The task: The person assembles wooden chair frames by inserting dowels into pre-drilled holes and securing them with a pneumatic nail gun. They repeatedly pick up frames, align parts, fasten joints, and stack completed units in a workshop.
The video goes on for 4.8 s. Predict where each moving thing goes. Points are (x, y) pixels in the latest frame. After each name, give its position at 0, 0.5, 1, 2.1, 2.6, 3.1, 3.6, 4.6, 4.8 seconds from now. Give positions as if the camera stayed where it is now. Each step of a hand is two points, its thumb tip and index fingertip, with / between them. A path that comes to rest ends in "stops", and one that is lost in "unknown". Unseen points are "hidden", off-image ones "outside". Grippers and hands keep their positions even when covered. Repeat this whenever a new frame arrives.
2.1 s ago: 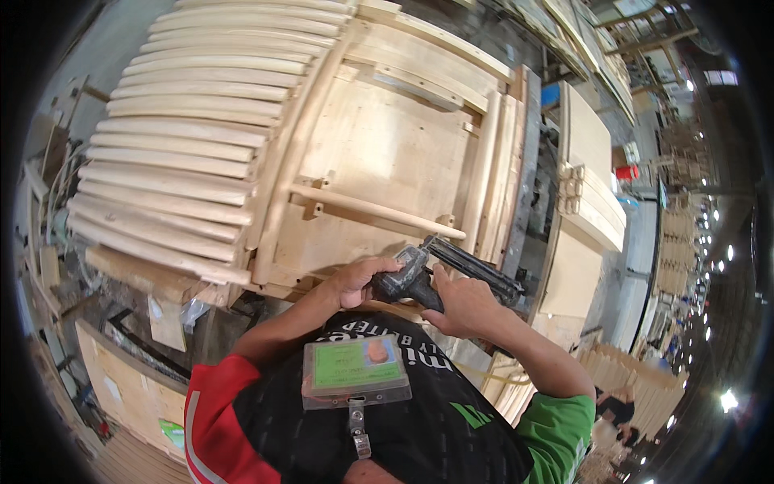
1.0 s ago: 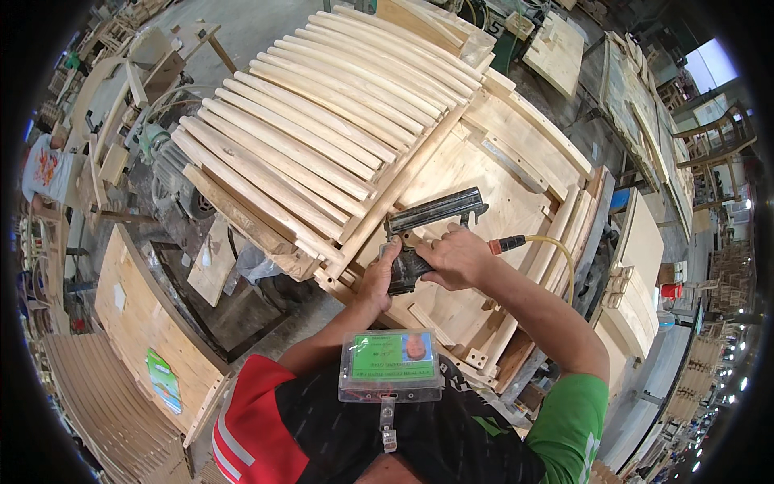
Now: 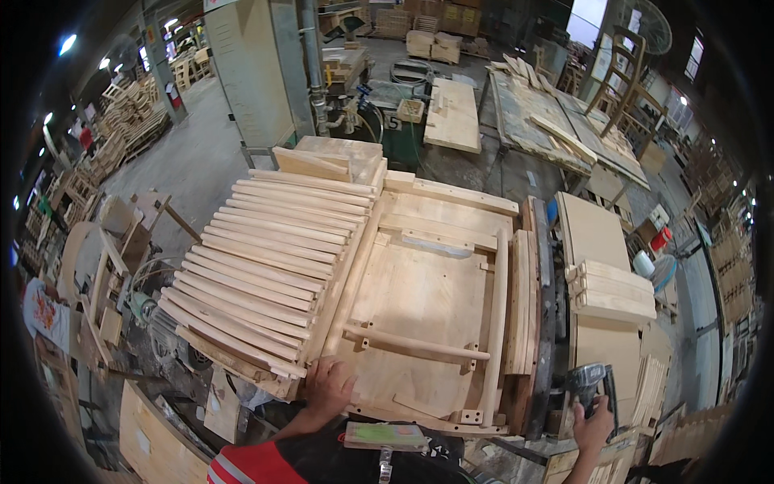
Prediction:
black pneumatic nail gun: (591, 390) (603, 374) (607, 365) (600, 383) hidden hidden hidden hidden hidden
wooden chair frame with dowel crossbar: (421, 312) (421, 312) (421, 312) (471, 314) (414, 342) hidden hidden hidden hidden
left hand: (355, 380)/(345, 364) (340, 389)/(332, 372) (331, 387)/(320, 368) (369, 382)/(356, 358) (342, 479)/(341, 473) unknown
right hand: (578, 409)/(596, 401) (591, 390)/(605, 383) (595, 380)/(609, 374) (545, 403)/(550, 394) (568, 447)/(581, 421) outside unknown

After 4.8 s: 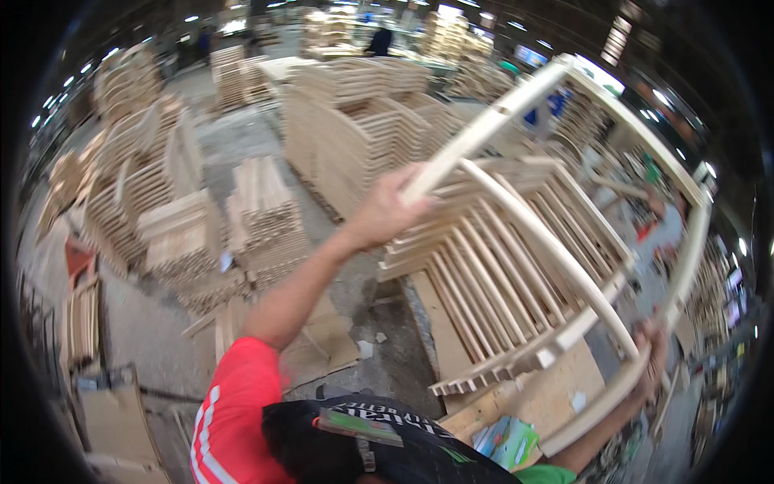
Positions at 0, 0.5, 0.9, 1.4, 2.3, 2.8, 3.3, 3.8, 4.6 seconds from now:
wooden chair frame with dowel crossbar: (578, 236) (558, 234) (557, 227) (558, 231) (548, 226) stops
left hand: (436, 202)/(436, 170) (464, 169)/(466, 162) (476, 166)/(477, 158) (482, 171)/(475, 162) (271, 320)/(270, 327) (256, 362)/(258, 375) (259, 263)/(264, 275) (282, 197)/(285, 205) (286, 137)/(289, 141)
right hand: (657, 332)/(656, 313) (624, 280)/(617, 286) (621, 277)/(614, 284) (621, 281)/(621, 290) (334, 73)/(344, 49) (321, 91)/(331, 83) (376, 152)/(377, 157) (387, 179)/(386, 185) (367, 112)/(364, 118)

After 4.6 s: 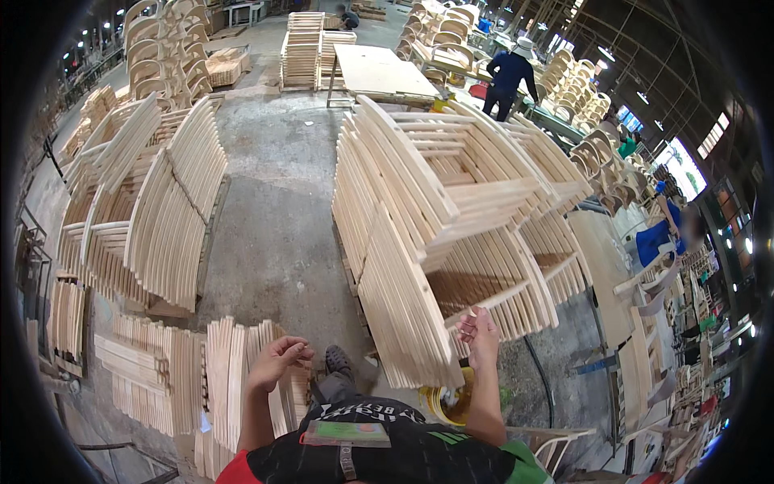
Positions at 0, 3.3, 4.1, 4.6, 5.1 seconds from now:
bunch of stacked wooden chair frames: (441, 169) (420, 171) (423, 156) (423, 152) (426, 149)
left hand: (298, 344)/(305, 342) (399, 138)/(390, 150) (410, 121)/(406, 136) (413, 103)/(413, 119) (434, 80)/(435, 87)

